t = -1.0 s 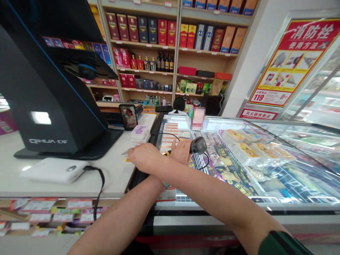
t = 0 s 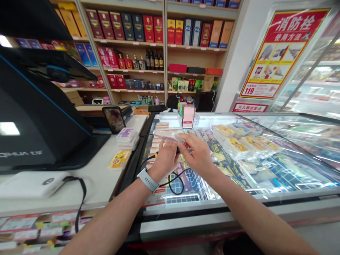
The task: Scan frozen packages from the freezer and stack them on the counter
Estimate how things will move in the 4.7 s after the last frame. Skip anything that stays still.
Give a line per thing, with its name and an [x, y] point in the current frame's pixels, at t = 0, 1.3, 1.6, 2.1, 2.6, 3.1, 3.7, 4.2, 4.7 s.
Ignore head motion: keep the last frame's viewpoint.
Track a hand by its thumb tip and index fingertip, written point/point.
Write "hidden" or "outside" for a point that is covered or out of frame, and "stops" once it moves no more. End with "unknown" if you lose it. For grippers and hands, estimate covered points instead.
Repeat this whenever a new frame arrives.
black corded barcode scanner: [178, 149] [185, 143] [185, 144] [185, 143] [185, 142] [185, 142] [184, 141] stops
clear package with purple label: [169, 136] [211, 132] [212, 131] [209, 135] [208, 135] [208, 133] [210, 133] [207, 134] [205, 135]
left hand: [177, 153]/[181, 147] [177, 153]/[182, 140] [177, 153]/[182, 139] [177, 152]/[182, 140] [177, 152]/[181, 139] [177, 152]/[181, 139] [176, 152]/[179, 138] [175, 150]/[178, 136] [177, 149]/[179, 136]
right hand: [179, 144]/[174, 138] [219, 139]/[217, 129] [221, 135]/[219, 129] [217, 137]/[215, 132] [210, 141]/[212, 133] [212, 135]/[213, 138] [210, 139]/[214, 138] [209, 140]/[212, 141] [206, 141]/[211, 142]

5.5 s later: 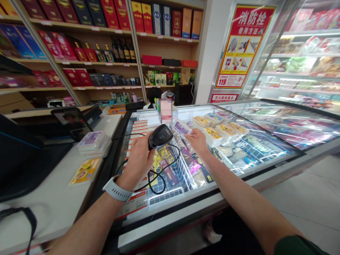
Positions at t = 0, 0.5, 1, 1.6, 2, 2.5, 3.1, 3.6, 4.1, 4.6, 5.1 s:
clear package with purple label: [182, 128] [181, 128] [181, 129] [199, 127] [212, 132] [215, 131] stops
right hand: [184, 135]/[188, 136] [184, 135]/[189, 136] [185, 135]/[187, 134] [206, 131]/[204, 127] [219, 137]/[215, 132] [211, 142]/[205, 137] [202, 145]/[198, 141] [202, 145]/[199, 140] [201, 146]/[198, 141] [201, 146]/[197, 142] [197, 143]/[194, 139]

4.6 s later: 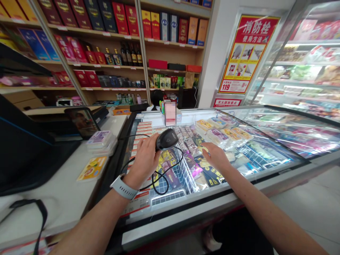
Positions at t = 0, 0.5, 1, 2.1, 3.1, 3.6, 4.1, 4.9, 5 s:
clear package with yellow label: [93, 169] [93, 169] [93, 169] [93, 169] [89, 161] [87, 156] [140, 132] [188, 130] [188, 131]
right hand: [204, 149]/[200, 145] [201, 146]/[197, 142] [190, 136]/[187, 132] [102, 163]/[107, 155] [84, 176]/[74, 178] [92, 165]/[85, 164] [148, 139]/[142, 130] [194, 132]/[192, 129] [194, 132]/[192, 130]

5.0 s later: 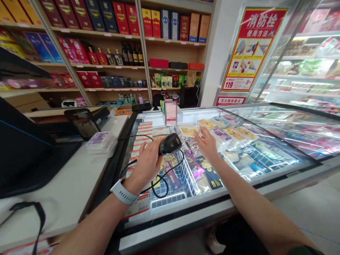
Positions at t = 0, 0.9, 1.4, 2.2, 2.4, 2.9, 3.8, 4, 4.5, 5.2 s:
clear package with yellow label: [189, 131] [189, 139] [189, 139] [190, 132] [190, 133] [190, 132] [189, 133] [189, 134] [194, 128] [247, 132]
right hand: [195, 133]/[193, 130] [195, 141]/[195, 142] [196, 141]/[194, 138] [195, 137]/[195, 135] [195, 137]/[195, 136] [195, 137]/[195, 135] [195, 138]/[194, 136] [195, 138]/[194, 136] [200, 133]/[198, 129] [252, 134]/[252, 128]

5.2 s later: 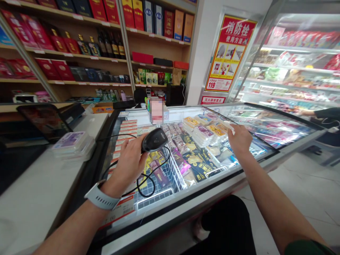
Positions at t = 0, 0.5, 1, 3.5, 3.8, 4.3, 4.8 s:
black corded barcode scanner: [154, 140] [155, 140] [154, 140] [159, 142] [158, 144] [159, 144] [161, 142]
clear package with purple label: [70, 140] [70, 140] [70, 140] [61, 143] [60, 143] [64, 139] [90, 131]
left hand: [146, 151]/[148, 136] [146, 151]/[148, 136] [146, 151]/[148, 137] [156, 148]/[153, 140] [152, 154]/[153, 140] [151, 153]/[154, 141] [156, 152]/[156, 144]
right hand: [230, 129]/[230, 125] [229, 133]/[228, 129] [230, 135]/[229, 128] [65, 152]/[73, 137] [73, 149]/[71, 150] [70, 145]/[69, 148] [99, 133]/[103, 133]

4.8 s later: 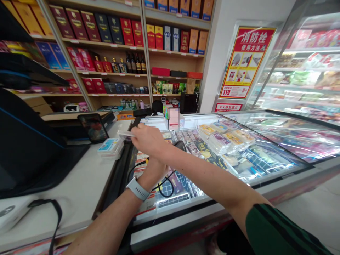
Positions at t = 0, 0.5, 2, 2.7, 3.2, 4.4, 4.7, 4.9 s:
black corded barcode scanner: [180, 147] [177, 150] [176, 148] [175, 148] [175, 146] [173, 143] stops
clear package with purple label: [127, 135] [162, 125] [191, 130] [193, 127] [193, 126] [194, 134] stops
left hand: [174, 155]/[174, 148] [167, 158]/[172, 145] [167, 157]/[171, 145] [167, 157]/[170, 143] [166, 155]/[169, 143] [165, 153]/[167, 139] stops
right hand: [133, 136]/[135, 136] [169, 128]/[167, 125] [200, 133]/[196, 131] [197, 133]/[194, 127] [197, 132]/[198, 129] [199, 138]/[200, 135] stops

